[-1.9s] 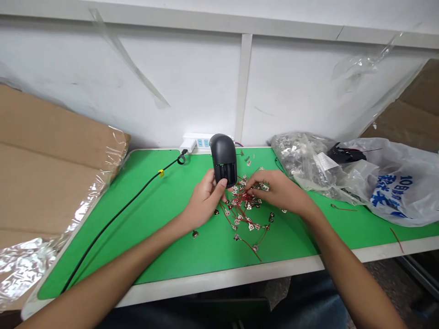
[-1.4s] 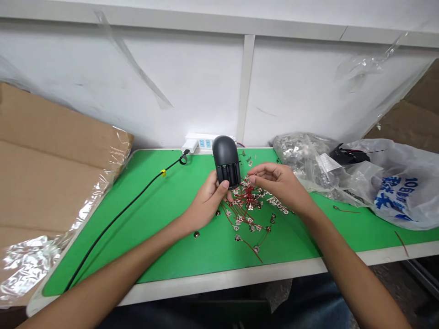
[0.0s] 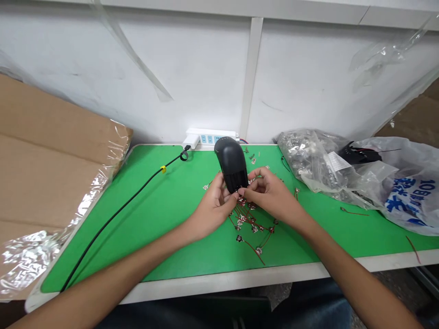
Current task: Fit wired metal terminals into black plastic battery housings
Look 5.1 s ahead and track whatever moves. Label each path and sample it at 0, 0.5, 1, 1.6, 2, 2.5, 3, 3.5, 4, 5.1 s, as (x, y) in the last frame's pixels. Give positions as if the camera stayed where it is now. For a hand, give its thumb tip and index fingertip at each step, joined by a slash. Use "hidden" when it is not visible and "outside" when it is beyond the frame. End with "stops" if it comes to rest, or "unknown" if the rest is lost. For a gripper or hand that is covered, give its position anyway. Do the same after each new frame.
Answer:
black plastic battery housing: (232, 164) (227, 162) (225, 163) (230, 166) (230, 170) (231, 171) (230, 170) (230, 171) (230, 152) (238, 216)
left hand: (244, 193)/(240, 175) (239, 192)/(236, 177) (239, 193)/(235, 177) (239, 198)/(237, 180) (234, 199)/(234, 176) (238, 198)/(234, 174) (240, 199)/(235, 176) (241, 199)/(236, 174) (232, 181)/(228, 159) (253, 174)/(244, 182)
right hand: (238, 192)/(249, 181) (240, 187)/(246, 185) (240, 188)/(245, 184) (246, 195)/(249, 195) (242, 197)/(247, 198) (242, 199)/(246, 200) (242, 200)/(247, 200) (242, 199)/(246, 200) (268, 161)/(264, 170) (250, 184)/(256, 193)

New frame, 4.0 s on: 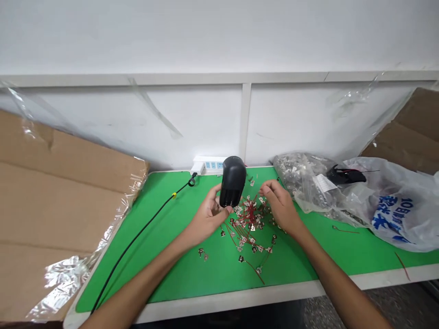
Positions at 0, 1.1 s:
black plastic battery housing: (233, 182) (241, 238)
left hand: (235, 207)/(231, 187) (252, 200)/(245, 206)
right hand: (264, 188)/(262, 195) (251, 207)/(256, 216)

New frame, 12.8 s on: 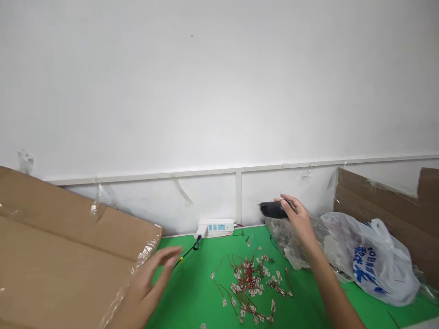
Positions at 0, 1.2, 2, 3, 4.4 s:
black plastic battery housing: (276, 209) (242, 263) (248, 271) (234, 246) (247, 269)
right hand: (283, 202)/(280, 197) (242, 239)/(235, 253) (244, 237)/(239, 260) (251, 228)/(238, 248) (252, 273)/(234, 259)

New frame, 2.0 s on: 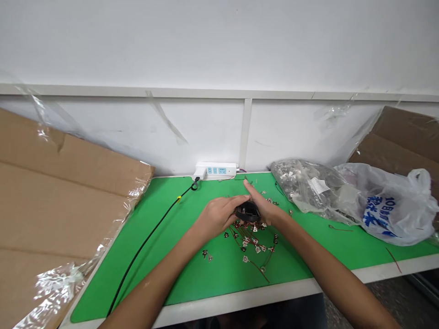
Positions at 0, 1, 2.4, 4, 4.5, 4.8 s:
black plastic battery housing: (248, 212) (233, 188) (251, 211) (246, 207) (259, 211) (258, 213)
left hand: (238, 212)/(249, 198) (233, 189)/(235, 189) (249, 219)/(237, 216) (233, 195)/(241, 221) (241, 226)/(227, 218) (244, 235)/(242, 222)
right hand: (244, 180)/(237, 202) (254, 171)/(236, 191) (259, 217)/(236, 201) (259, 185)/(251, 182) (268, 186)/(257, 180) (267, 187)/(255, 181)

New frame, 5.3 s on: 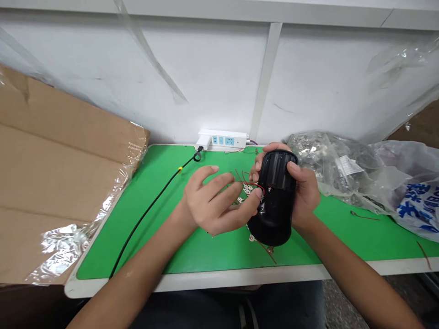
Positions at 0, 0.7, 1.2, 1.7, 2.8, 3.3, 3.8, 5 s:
black plastic battery housing: (274, 197) (260, 192) (212, 144) (220, 150) (220, 157) (224, 157) (228, 184) (241, 186)
metal terminal with red wire: hidden hidden (230, 215) (230, 215) (230, 219) (239, 205) (254, 182) hidden
left hand: (250, 201)/(254, 203) (258, 183)/(263, 184) (215, 139)/(222, 138) (223, 149)/(229, 147) (221, 153)/(235, 154) (215, 153)/(223, 146) (228, 195)/(221, 172) (234, 210)/(237, 181)
right hand: (290, 164)/(271, 153) (270, 173)/(256, 157) (243, 187)/(236, 179) (234, 211)/(235, 216) (236, 213)/(238, 219) (241, 182)/(243, 191) (265, 177)/(256, 183) (244, 200)/(245, 206)

